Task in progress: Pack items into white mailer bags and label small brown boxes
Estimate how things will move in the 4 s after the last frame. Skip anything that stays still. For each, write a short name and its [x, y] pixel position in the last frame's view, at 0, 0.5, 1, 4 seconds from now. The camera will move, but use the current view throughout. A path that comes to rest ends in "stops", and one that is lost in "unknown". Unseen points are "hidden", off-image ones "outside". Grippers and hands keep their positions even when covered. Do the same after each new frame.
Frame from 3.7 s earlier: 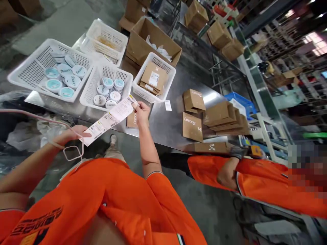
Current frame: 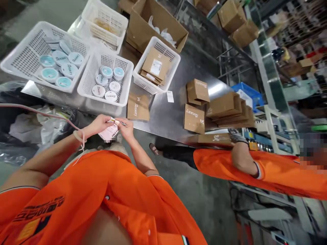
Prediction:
strip of white shipping labels: [109, 132] [113, 127] hidden [113, 117]
single white shipping label: hidden hidden [142, 107] [113, 86]

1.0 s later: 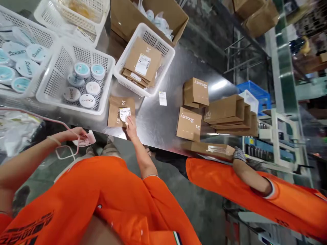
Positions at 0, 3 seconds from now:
single white shipping label: [125, 114] [82, 91]

